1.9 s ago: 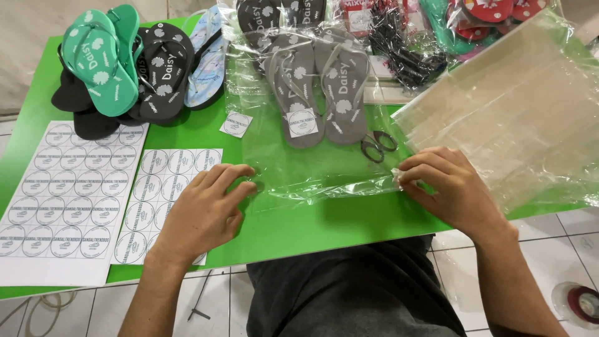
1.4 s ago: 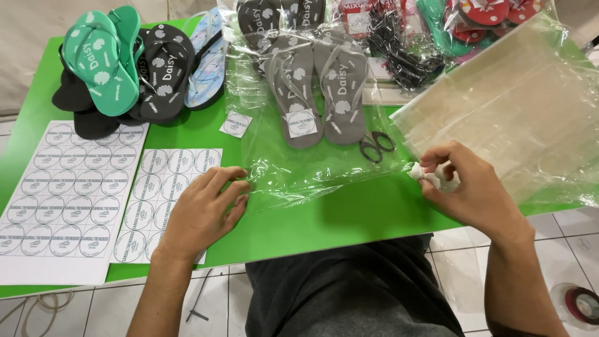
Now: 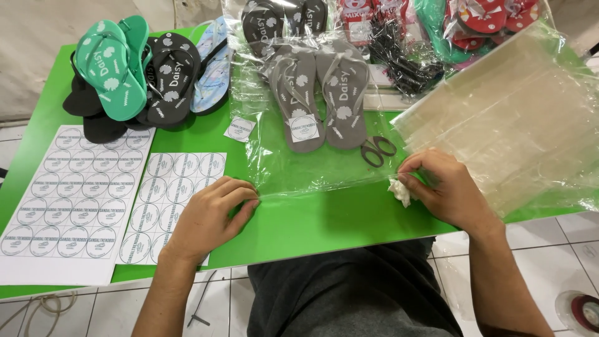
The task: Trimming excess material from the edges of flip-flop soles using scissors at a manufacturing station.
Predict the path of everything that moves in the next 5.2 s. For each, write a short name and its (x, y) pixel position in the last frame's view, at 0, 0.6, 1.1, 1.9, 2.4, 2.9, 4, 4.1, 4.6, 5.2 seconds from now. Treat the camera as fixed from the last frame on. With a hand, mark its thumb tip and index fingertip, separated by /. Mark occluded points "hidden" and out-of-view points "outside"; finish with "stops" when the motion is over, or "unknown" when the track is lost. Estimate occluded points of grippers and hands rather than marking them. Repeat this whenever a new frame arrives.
crumpled white paper wad: (400, 191) (418, 195) stops
left hand: (257, 203)/(256, 200) (252, 195)/(254, 196) (260, 206)/(257, 197) (252, 195)/(243, 206) (252, 197)/(241, 206) (252, 198)/(242, 204) (254, 198)/(260, 188) (263, 203)/(267, 189) (344, 240)/(331, 194) (309, 235)/(284, 192)
right hand: (400, 178)/(403, 177) (401, 176)/(401, 179) (401, 182)/(402, 185) (403, 178)/(407, 188) (399, 179)/(408, 193) (399, 180)/(409, 192) (410, 170)/(409, 174) (413, 166)/(408, 167) (351, 219)/(336, 193) (372, 215)/(367, 184)

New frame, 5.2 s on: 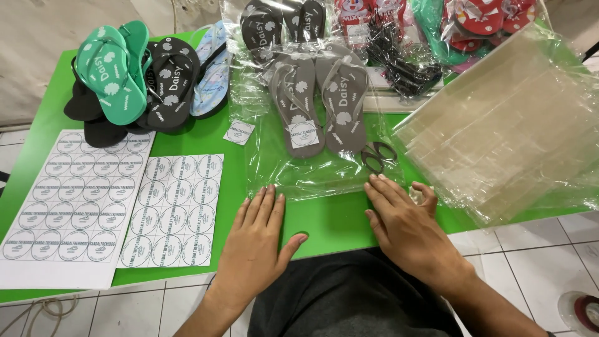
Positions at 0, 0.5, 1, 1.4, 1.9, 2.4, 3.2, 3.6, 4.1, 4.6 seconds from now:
grey flip-flops in clear plastic bag: (319, 120) (319, 120) (317, 121) (317, 121) (316, 122) (316, 121) (315, 118) (312, 113) (299, 53) (292, 45)
left hand: (307, 237)/(282, 195) (289, 230)/(271, 198) (278, 224)/(267, 201) (271, 193)/(260, 161) (263, 118)/(239, 96) (241, 98)/(228, 84) (250, 92)/(250, 95) (242, 85)/(244, 85) (221, 32)/(224, 27) (226, 18)/(224, 16)
right hand: (370, 217)/(364, 186) (386, 210)/(385, 182) (383, 204)/(382, 184) (399, 148)/(395, 141) (366, 104)/(371, 91) (362, 77)/(369, 70) (359, 82)/(366, 65) (359, 71)/(369, 54) (348, 5)/(352, 1) (347, 4)/(330, 3)

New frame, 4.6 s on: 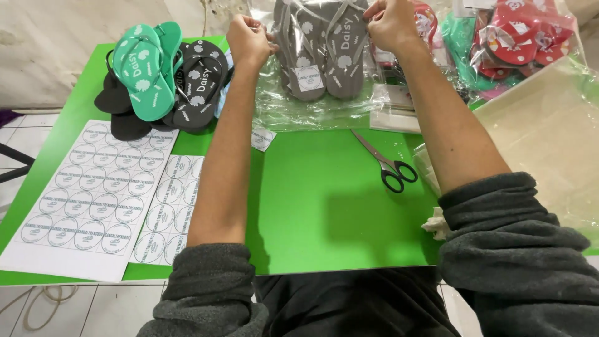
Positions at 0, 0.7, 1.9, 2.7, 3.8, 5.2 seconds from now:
grey flip-flops in clear plastic bag: (322, 58) (327, 46) (329, 48) (317, 38) stops
green Daisy flip-flop: (142, 73) (142, 73) (142, 73) (142, 73) (131, 55) (324, 84)
green Daisy flip-flop: (170, 53) (170, 53) (170, 53) (170, 53) (162, 44) (378, 133)
left hand: (261, 27)/(259, 25) (254, 8)/(266, 8) (258, 38)/(254, 24) (184, 56)/(183, 59) (174, 81)/(103, 66) (335, 154)/(296, 110)
right hand: (379, 23)/(363, 21) (382, 31)/(369, 16) (380, 34)/(365, 11) (400, 61)/(397, 41) (369, 171)/(362, 168) (419, 109)/(402, 107)

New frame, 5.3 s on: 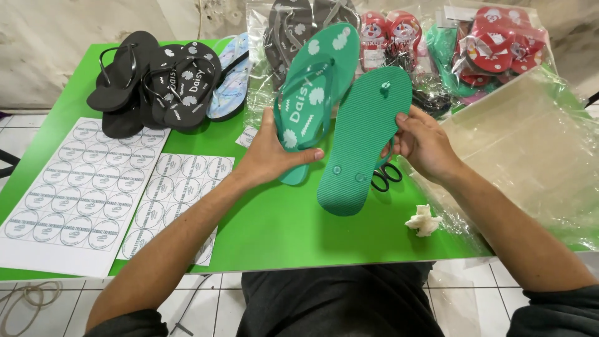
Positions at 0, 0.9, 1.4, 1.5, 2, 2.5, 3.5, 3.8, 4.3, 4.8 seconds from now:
green Daisy flip-flop: (314, 92) (287, 96) (290, 99) (291, 100) (294, 101) (301, 120) (295, 143) stops
green Daisy flip-flop: (363, 139) (366, 145) (366, 149) (367, 150) (372, 156) (374, 160) (357, 178) (357, 181) (325, 165) (296, 185)
left hand: (327, 154)/(289, 120) (256, 121)/(316, 131) (257, 131)/(324, 133) (259, 134)/(326, 132) (269, 147)/(311, 130) (301, 154)/(274, 118) (327, 169)/(328, 139) (340, 191)/(345, 163) (313, 180)/(333, 149) (299, 170)/(331, 150)
right hand: (402, 116)/(386, 113) (401, 118)/(384, 112) (401, 121)/(384, 115) (401, 123)/(385, 117) (401, 128)/(385, 124) (404, 136)/(386, 131) (385, 162)/(369, 155) (377, 166)/(367, 155) (369, 167)/(370, 157) (381, 170)/(382, 159)

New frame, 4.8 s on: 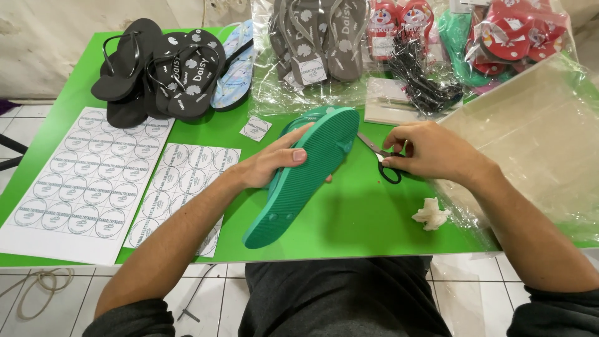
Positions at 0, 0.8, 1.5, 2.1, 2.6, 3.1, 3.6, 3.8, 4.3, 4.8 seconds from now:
green Daisy flip-flop: (301, 176) (297, 194) (293, 189) (293, 198) stops
black-handled scissors: (382, 158) (381, 158) (399, 157) (417, 171) (420, 177) (410, 180) (407, 177) stops
left hand: (304, 161)/(338, 141) (313, 182)/(336, 172) (300, 168)/(331, 145) (296, 181)/(335, 163) (304, 181)/(330, 170) (305, 178)/(332, 163) (302, 173)/(336, 146) (301, 171)/(335, 147) (304, 173)/(336, 155) (306, 171)/(335, 152)
right hand: (388, 162)/(389, 150) (388, 176)/(384, 158) (414, 165)/(399, 161) (439, 195)/(413, 189) (448, 194)/(422, 197) (427, 206)/(410, 197) (426, 198)/(406, 197) (427, 199)/(406, 196) (423, 196)/(403, 197) (419, 198)/(404, 195)

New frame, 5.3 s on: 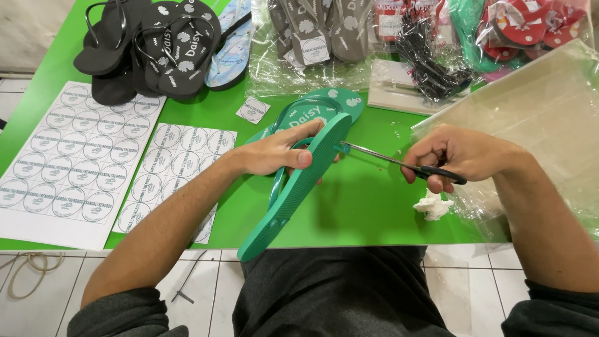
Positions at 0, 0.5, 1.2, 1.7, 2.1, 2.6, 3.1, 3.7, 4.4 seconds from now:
green Daisy flip-flop: (296, 186) (294, 184) (298, 184) (299, 183) (296, 182) (293, 181) (296, 180) (302, 181) (320, 173)
black-handled scissors: (410, 167) (408, 165) (413, 162) (409, 162) (412, 154) (408, 163) (385, 173) (378, 170) (394, 160)
left hand: (309, 156)/(339, 135) (308, 154)/(339, 132) (307, 151)/(336, 124) (307, 150)/(335, 121) (303, 150)/(334, 118) (299, 147)/(336, 123) (298, 142)/(342, 123) (293, 144)/(345, 121) (333, 159)/(336, 134)
right hand: (423, 192)/(410, 186) (421, 195)/(410, 186) (438, 185)/(416, 185) (423, 186)/(408, 184) (428, 181)/(416, 177) (420, 196)/(412, 179) (404, 189)/(397, 165) (391, 182)/(390, 167) (395, 157)/(397, 149)

